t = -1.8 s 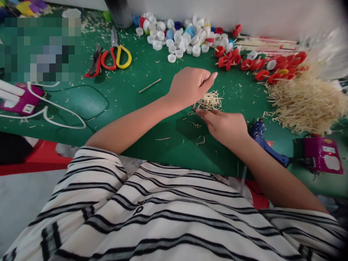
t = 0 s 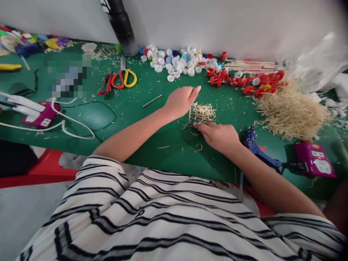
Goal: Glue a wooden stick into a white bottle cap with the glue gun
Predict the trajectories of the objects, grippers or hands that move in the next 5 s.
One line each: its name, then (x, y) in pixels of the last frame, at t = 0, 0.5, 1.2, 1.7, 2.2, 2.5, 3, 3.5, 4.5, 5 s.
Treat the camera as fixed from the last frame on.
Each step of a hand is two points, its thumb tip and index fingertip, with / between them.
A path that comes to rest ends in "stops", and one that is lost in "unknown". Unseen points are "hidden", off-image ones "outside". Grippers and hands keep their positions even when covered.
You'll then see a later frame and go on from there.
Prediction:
small metal craft knife: (192, 125) (192, 118) (194, 112) (193, 116) (192, 124) (191, 118) (194, 120) (195, 124) (196, 125) (197, 127)
left hand: (201, 87)/(189, 99) (199, 87)/(189, 98) (204, 88)/(193, 100) (204, 89)/(193, 100) (195, 86)/(186, 102) (200, 88)/(192, 102) (204, 91)/(195, 105) (201, 93)/(193, 106) (204, 94)/(193, 103) (205, 95)/(194, 104)
right hand: (202, 129)/(196, 124) (200, 125)/(195, 120) (202, 118)/(194, 113) (200, 122)/(193, 117) (200, 128)/(194, 124) (200, 124)/(193, 120) (202, 127)/(196, 121) (203, 127)/(197, 124) (204, 126)/(198, 125) (206, 130)/(200, 129)

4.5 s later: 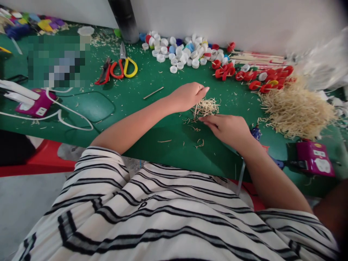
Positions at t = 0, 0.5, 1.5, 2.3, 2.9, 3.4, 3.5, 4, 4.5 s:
left hand: (209, 87)/(197, 96) (210, 88)/(198, 98) (209, 89)/(198, 98) (209, 89)/(198, 99) (210, 90)/(198, 99) (210, 91)/(198, 104) (215, 90)/(200, 103) (213, 62)/(201, 94) (215, 89)/(226, 93)

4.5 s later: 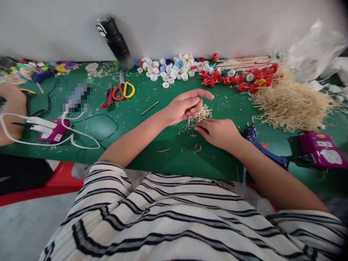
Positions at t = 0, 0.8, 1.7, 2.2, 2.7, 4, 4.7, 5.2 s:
small metal craft knife: (194, 127) (195, 117) (197, 119) (192, 128) (193, 118) (193, 118) (194, 124) (194, 124)
left hand: (200, 98)/(211, 100) (201, 103)/(196, 109) (203, 102)/(200, 109) (198, 99)/(193, 109) (195, 102)/(198, 104) (195, 102)/(198, 103) (193, 101)/(195, 104) (191, 100)/(192, 104)
right hand: (197, 127)/(197, 127) (198, 118)/(202, 119) (197, 121)/(199, 120) (196, 130)/(201, 130) (195, 119)/(200, 120) (195, 120)/(199, 121) (196, 126)/(200, 127) (196, 126)/(200, 128)

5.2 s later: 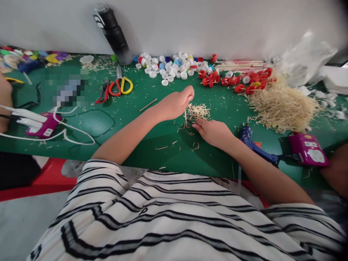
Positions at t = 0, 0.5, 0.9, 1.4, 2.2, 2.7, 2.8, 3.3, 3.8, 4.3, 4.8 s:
wooden stick: (185, 116) (187, 120) (187, 120) (187, 118) (188, 119) (188, 120) (188, 119) (188, 119) (187, 118) (189, 120) (189, 122)
left hand: (190, 98)/(191, 102) (192, 99)/(193, 102) (192, 99)/(194, 102) (193, 99)/(194, 102) (194, 101)/(197, 103) (195, 101)/(196, 105) (195, 101)/(197, 105) (194, 100)/(196, 104) (193, 101)/(195, 105) (191, 104)/(196, 106) (189, 105)/(197, 107)
right hand: (194, 125)/(198, 126) (192, 120)/(196, 121) (191, 120)/(194, 122) (191, 124)/(194, 126) (193, 127)/(197, 126) (191, 123)/(195, 133) (191, 127)/(194, 137) (193, 124)/(197, 130) (194, 124)/(198, 127) (196, 121)/(200, 122) (195, 120)/(199, 121)

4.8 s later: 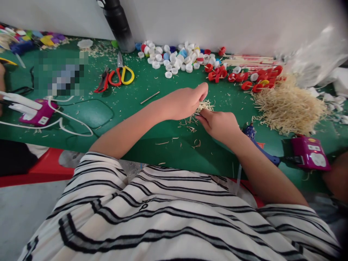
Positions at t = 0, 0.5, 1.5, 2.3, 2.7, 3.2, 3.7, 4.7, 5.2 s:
wooden stick: (192, 118) (192, 119) (190, 117) (188, 96) (184, 86) (183, 95) (181, 107) (182, 113) (186, 108)
small metal craft knife: (197, 115) (198, 115) hidden (192, 155) (188, 138) (185, 121) (207, 140) (193, 114) (186, 120)
left hand: (194, 100)/(202, 102) (201, 99)/(205, 103) (196, 98)/(202, 102) (185, 79)/(192, 82) (178, 64)/(188, 67) (181, 79)/(187, 82) (182, 91)/(187, 89) (184, 97)/(187, 97) (189, 93)/(193, 94)
right hand: (199, 117)/(202, 118) (198, 120)/(201, 122) (181, 164)/(161, 164) (197, 158)/(189, 155) (171, 158)/(165, 157) (187, 122)/(185, 123) (210, 140)/(207, 144) (201, 116)/(196, 115) (192, 120)/(186, 120)

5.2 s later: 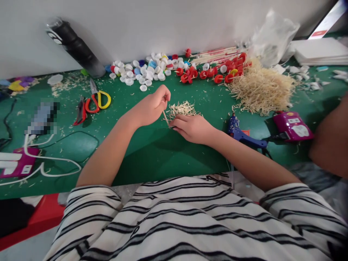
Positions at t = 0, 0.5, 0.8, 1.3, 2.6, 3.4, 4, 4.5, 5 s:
small metal craft knife: (170, 128) (172, 124) (170, 121) (169, 115) (173, 124) (170, 116) (171, 123) (170, 116) (171, 118)
left hand: (164, 102)/(167, 102) (168, 106)/(172, 109) (166, 105)/(169, 108) (167, 105)/(168, 107) (163, 104)/(162, 105) (167, 103)/(169, 106) stops
right hand: (175, 127)/(170, 127) (177, 125)/(175, 124) (177, 121)/(177, 121) (172, 116)/(171, 114) (177, 126)/(179, 127) (173, 117)/(173, 117) (176, 125)/(177, 124) (173, 117)/(174, 117) (175, 121)/(175, 120)

